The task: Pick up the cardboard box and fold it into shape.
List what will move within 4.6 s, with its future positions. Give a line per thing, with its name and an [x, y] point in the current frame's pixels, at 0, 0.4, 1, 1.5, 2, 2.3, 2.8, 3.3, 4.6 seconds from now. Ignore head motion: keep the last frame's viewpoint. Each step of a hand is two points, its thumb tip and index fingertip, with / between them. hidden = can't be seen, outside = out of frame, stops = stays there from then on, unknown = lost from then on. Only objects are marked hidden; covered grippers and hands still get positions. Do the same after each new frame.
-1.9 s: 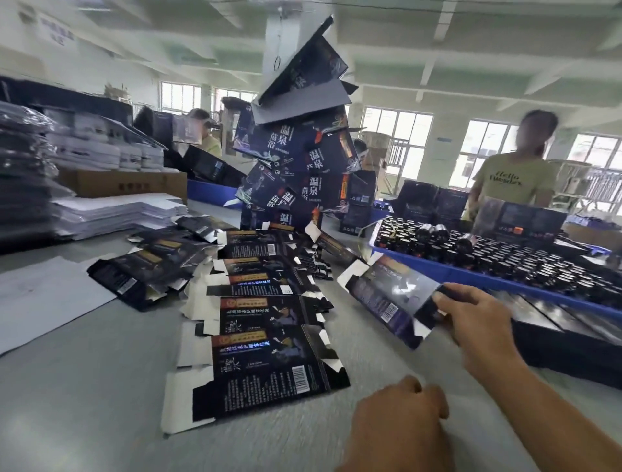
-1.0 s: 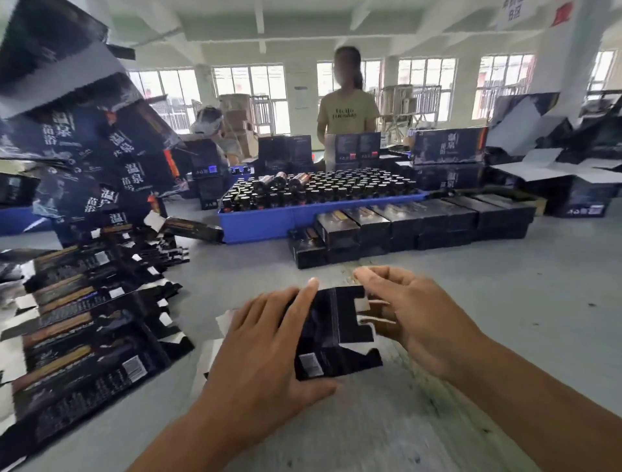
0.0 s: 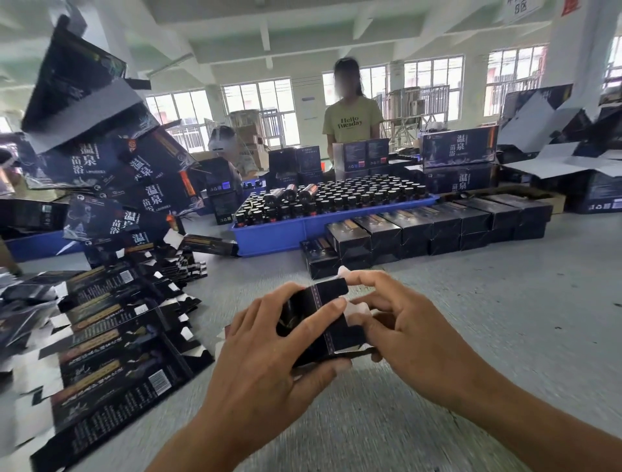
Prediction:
small black cardboard box: [301, 326] [296, 320] [293, 324] [296, 325] [297, 319] [310, 327] [316, 329] [310, 326] [310, 329]
left hand: [345, 358]/[335, 294] [332, 359]/[326, 305] [319, 359]/[317, 296] [317, 367]/[321, 304] [319, 353]/[316, 300] [337, 357]/[305, 273] [343, 366]/[311, 278] [339, 370]/[303, 276] [350, 364]/[311, 280]
right hand: [348, 310]/[335, 274] [348, 309]/[348, 277] [326, 333]/[318, 286] [333, 346]/[324, 293] [341, 333]/[325, 294] [337, 322]/[332, 298] [339, 323]/[337, 305] [345, 312]/[335, 301] [336, 321]/[342, 321]

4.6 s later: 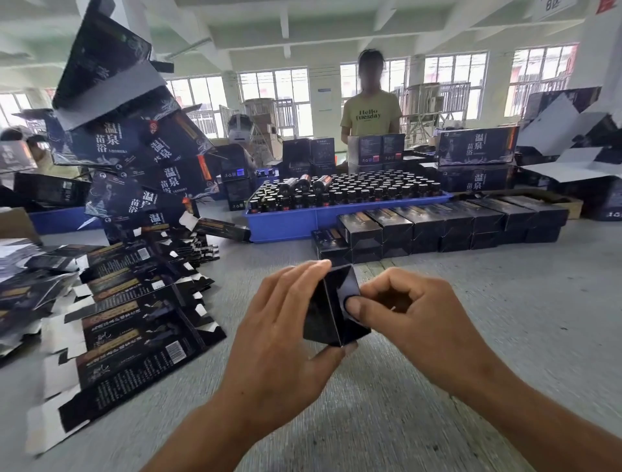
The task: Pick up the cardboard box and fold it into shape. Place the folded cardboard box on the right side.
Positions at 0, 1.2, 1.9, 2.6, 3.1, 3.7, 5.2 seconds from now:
small black cardboard box: [324, 308] [347, 279] [330, 324] [333, 328] [333, 330] [334, 332] [302, 301]
left hand: [360, 343]/[327, 263] [310, 296]/[273, 247] [326, 318]/[295, 263] [303, 291]/[313, 284] [303, 293]/[311, 288] [304, 292]/[296, 261] [262, 285]/[253, 277]
right hand: [349, 303]/[354, 304] [351, 345]/[348, 301] [354, 306]/[357, 261] [361, 294]/[347, 274] [357, 300]/[351, 279] [362, 289]/[351, 276] [325, 350]/[298, 300]

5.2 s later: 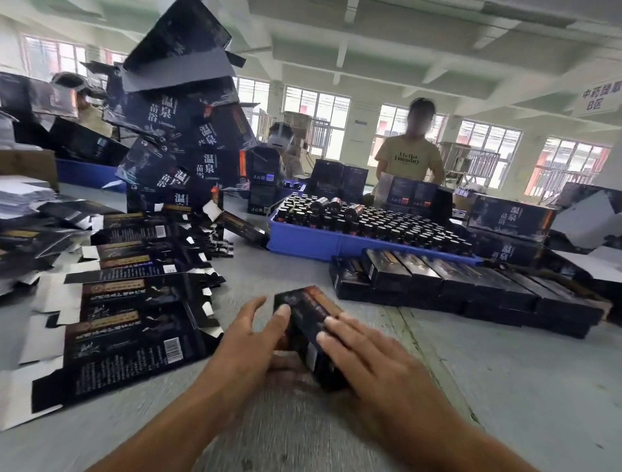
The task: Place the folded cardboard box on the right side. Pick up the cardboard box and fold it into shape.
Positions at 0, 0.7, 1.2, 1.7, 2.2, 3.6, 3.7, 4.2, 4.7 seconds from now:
small black cardboard box: [316, 331] [345, 269] [359, 264] stops
small black cardboard box: [115, 355] [115, 355] [115, 355] [136, 346] [235, 343] [348, 346] [345, 346] [339, 340] [346, 339]
left hand: [289, 306]/[277, 293] [321, 349]/[316, 341] [241, 337]/[231, 299] [197, 367]/[176, 307] [274, 363]/[259, 290] [339, 392]/[371, 332] [342, 390]/[369, 323] [329, 380]/[357, 323] [342, 383]/[368, 320]
right hand: [336, 397]/[323, 333] [328, 291]/[341, 247] unknown

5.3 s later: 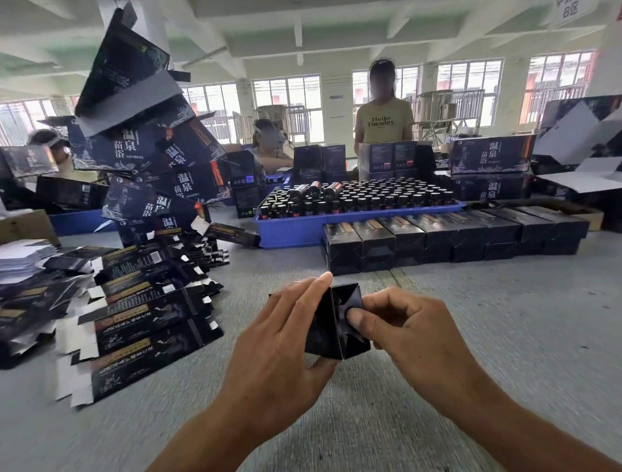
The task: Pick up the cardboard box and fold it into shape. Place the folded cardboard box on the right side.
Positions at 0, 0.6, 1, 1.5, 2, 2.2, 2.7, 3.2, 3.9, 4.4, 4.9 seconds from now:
small black cardboard box: [323, 321] [311, 310] [318, 309] [341, 334] [341, 337] [340, 338] [339, 339] [340, 338] [302, 325] [303, 274] [305, 258]
left hand: [342, 351]/[326, 273] [325, 353]/[340, 277] [290, 292]/[273, 250] [320, 318]/[321, 279] [311, 308]/[320, 297] [312, 305]/[321, 298] [311, 299]/[311, 292] [314, 308]/[320, 285] [277, 302]/[255, 273] [272, 318]/[262, 291] [271, 325]/[263, 299]
right hand: [350, 316]/[350, 314] [346, 316]/[352, 276] [334, 365]/[333, 327] [364, 298]/[353, 260] [364, 297]/[366, 266] [365, 296]/[355, 263] [370, 293]/[353, 277] [365, 294]/[352, 285] [311, 377]/[301, 325] [305, 299]/[297, 272] [303, 288]/[292, 260]

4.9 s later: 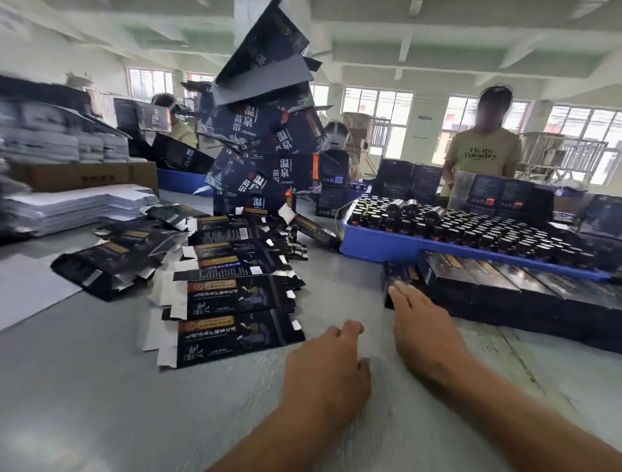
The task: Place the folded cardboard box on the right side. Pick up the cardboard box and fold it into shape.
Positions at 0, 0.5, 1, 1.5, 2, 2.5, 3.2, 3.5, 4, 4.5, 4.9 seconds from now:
small black cardboard box: [313, 229] [313, 229] [313, 229] hidden hidden hidden [502, 441] [466, 397] [491, 412] [490, 404] [486, 402]
left hand: [368, 351]/[362, 317] [364, 338]/[361, 323] unknown
right hand: [402, 317]/[393, 281] [407, 363]/[395, 335] unknown

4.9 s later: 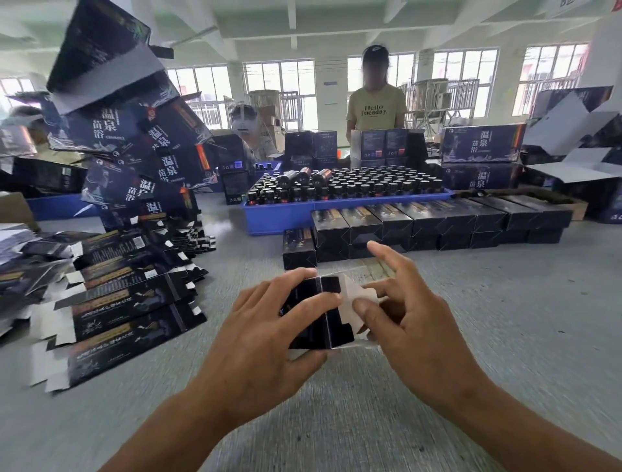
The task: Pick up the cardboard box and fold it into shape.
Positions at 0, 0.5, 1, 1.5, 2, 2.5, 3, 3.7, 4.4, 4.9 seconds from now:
small black cardboard box: [307, 313] [303, 312] [304, 312] [305, 309] [315, 317] [315, 318] [319, 317] [320, 318] [310, 296] [327, 293]
left hand: [327, 355]/[332, 296] [319, 351]/[332, 290] [321, 351]/[334, 299] [326, 346]/[317, 263] [338, 349]/[321, 271] [337, 353]/[322, 272] [343, 355]/[327, 274] [343, 359]/[327, 276] [320, 348]/[342, 275] [297, 288]/[296, 259]
right hand: [357, 299]/[365, 241] [348, 309]/[337, 281] [343, 326]/[341, 296] [350, 312]/[339, 295] [346, 313]/[343, 307] [347, 313]/[345, 304] [349, 309]/[347, 305] [349, 307]/[349, 311] [349, 323]/[351, 273] [342, 354]/[342, 320]

